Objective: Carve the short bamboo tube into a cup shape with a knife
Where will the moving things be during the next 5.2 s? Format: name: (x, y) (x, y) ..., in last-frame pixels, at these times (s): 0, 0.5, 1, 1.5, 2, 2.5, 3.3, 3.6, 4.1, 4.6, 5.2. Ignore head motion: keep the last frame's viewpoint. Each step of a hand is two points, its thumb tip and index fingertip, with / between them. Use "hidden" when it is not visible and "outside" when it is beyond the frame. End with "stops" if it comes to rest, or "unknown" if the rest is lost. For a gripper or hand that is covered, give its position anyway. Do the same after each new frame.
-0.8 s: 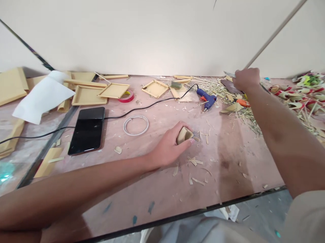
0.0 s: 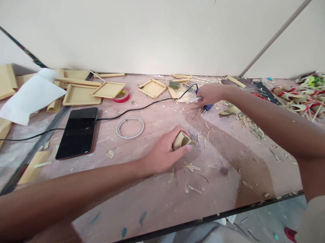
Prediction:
silver utility knife: (199, 99) (198, 98) (198, 100) (214, 105) (225, 108) (217, 119) (213, 120) (218, 117) (215, 120) (209, 121) (211, 111)
right hand: (200, 105)/(204, 104) (200, 102)/(204, 102) (202, 106)/(205, 103) (214, 109)/(210, 106) (217, 113)/(215, 114) (216, 114)/(211, 115) (211, 116)/(207, 118) (215, 114)/(209, 115) (209, 114)/(205, 117) stops

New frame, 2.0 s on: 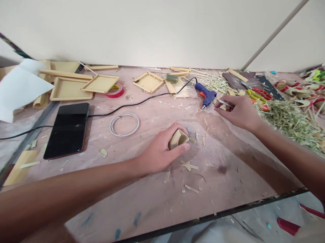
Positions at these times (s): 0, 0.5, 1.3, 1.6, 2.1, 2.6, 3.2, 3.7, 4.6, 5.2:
short bamboo tube: (178, 140) (178, 140) (178, 140) (178, 140) (179, 140) (179, 140) (179, 140) (179, 140) (179, 140) (165, 129)
silver utility knife: (225, 104) (216, 115) (212, 116) (218, 113) (215, 116) (208, 118) (210, 107) (197, 104) (191, 115) (185, 125)
left hand: (189, 145)/(186, 139) (190, 145)/(187, 140) (190, 145)/(187, 139) (189, 145)/(187, 139) (190, 145)/(187, 139) (190, 146)/(188, 139) (190, 146)/(187, 140) (191, 146)/(188, 139) (190, 145)/(187, 139) (182, 130)/(172, 118)
right hand: (217, 109)/(215, 110) (216, 110)/(210, 111) (211, 112)/(207, 114) (214, 110)/(208, 112) (208, 110)/(204, 113) (206, 111)/(203, 112) (207, 110)/(203, 113) (196, 108)/(203, 108) unknown

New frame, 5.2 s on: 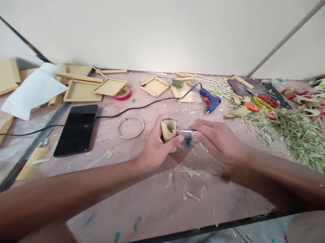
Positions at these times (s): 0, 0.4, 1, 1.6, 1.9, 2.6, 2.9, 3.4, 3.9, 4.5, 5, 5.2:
short bamboo tube: (169, 134) (169, 132) (168, 134) (166, 135) (166, 133) (168, 137) (167, 140) (171, 137) stops
silver utility knife: (189, 131) (188, 134) (185, 139) (194, 126) (186, 137) (189, 134) (192, 129) (186, 139) (185, 141) (190, 131) (185, 141) (185, 141)
left hand: (186, 136)/(176, 123) (188, 138)/(178, 127) (189, 141)/(175, 135) (187, 135)/(174, 139) (190, 144)/(173, 128) (193, 141)/(177, 143) (175, 137)/(173, 130) (173, 127)/(181, 125) (190, 143)/(179, 135) (188, 137)/(176, 141) (191, 145)/(177, 139) (192, 144)/(178, 141)
right hand: (193, 134)/(190, 137) (193, 137)/(190, 141) (191, 142)/(193, 149) (194, 131)/(200, 140) (191, 139)/(198, 148) (192, 137)/(198, 149) (194, 132)/(203, 145) (189, 141)/(194, 151) (189, 145)/(194, 154) (193, 137)/(201, 149) (189, 145)/(196, 157) (188, 144)/(196, 155)

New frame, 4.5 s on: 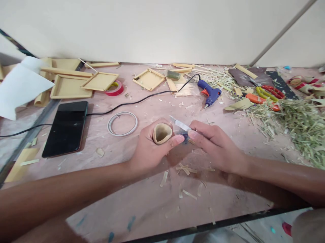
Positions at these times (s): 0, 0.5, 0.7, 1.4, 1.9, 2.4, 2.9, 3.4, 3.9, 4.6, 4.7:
silver utility knife: (185, 127) (179, 138) (180, 138) (178, 142) (180, 139) (179, 140) (179, 141) (180, 138) (179, 140) stops
left hand: (183, 134)/(170, 138) (186, 142)/(172, 136) (188, 141)/(173, 138) (190, 147)/(174, 139) (189, 143)/(171, 138) (187, 144)/(172, 136) (189, 146)/(171, 142) (185, 142)/(172, 135) (188, 143)/(172, 135) (187, 141)/(171, 134) (189, 143)/(171, 137)
right hand: (188, 133)/(197, 147) (183, 142)/(192, 154) (183, 141)/(192, 152) (182, 146)/(191, 157) (183, 143)/(189, 154) (183, 143)/(189, 154) (183, 144)/(189, 156) (185, 139)/(193, 151) (182, 144)/(192, 155) (182, 143)/(192, 155) (182, 144)/(190, 157)

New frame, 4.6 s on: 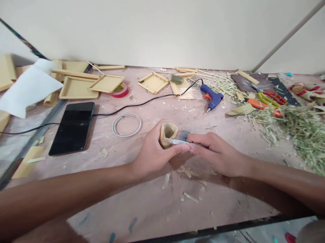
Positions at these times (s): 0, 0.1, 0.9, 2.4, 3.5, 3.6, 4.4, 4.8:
short bamboo tube: (168, 135) (168, 136) (168, 135) (169, 135) (170, 136) (170, 136) (166, 136) (174, 139)
silver utility knife: (182, 142) (182, 143) (182, 142) (183, 142) (184, 142) (184, 142) (196, 121) (190, 141)
left hand: (190, 144)/(175, 136) (192, 146)/(174, 139) (191, 144)/(175, 135) (192, 145)/(178, 129) (189, 145)/(178, 134) (189, 144)/(180, 132) (187, 139)/(174, 142) (187, 146)/(187, 128)
right hand: (185, 146)/(194, 158) (185, 147)/(192, 160) (185, 145)/(192, 156) (187, 146)/(196, 157) (186, 146)/(194, 156) (186, 146)/(194, 156) (196, 128)/(200, 141) (191, 142)/(204, 149)

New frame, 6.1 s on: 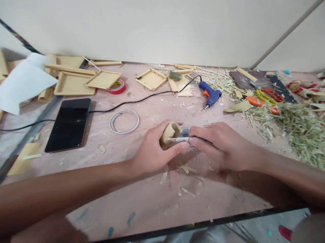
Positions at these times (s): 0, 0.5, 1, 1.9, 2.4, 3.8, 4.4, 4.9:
silver utility knife: (184, 140) (183, 142) (193, 122) (182, 135) (183, 139) (185, 141) (182, 142) (187, 131)
left hand: (189, 144)/(183, 127) (191, 144)/(182, 136) (187, 137)/(176, 138) (186, 137)/(172, 137) (190, 142)/(179, 137) (185, 143)/(185, 129) (191, 146)/(175, 143) (188, 142)/(175, 139)
right hand: (190, 141)/(197, 148) (189, 144)/(199, 154) (195, 124)/(201, 140) (185, 139)/(187, 150) (188, 140)/(197, 152) (188, 141)/(198, 151) (187, 144)/(194, 154) (191, 131)/(201, 145)

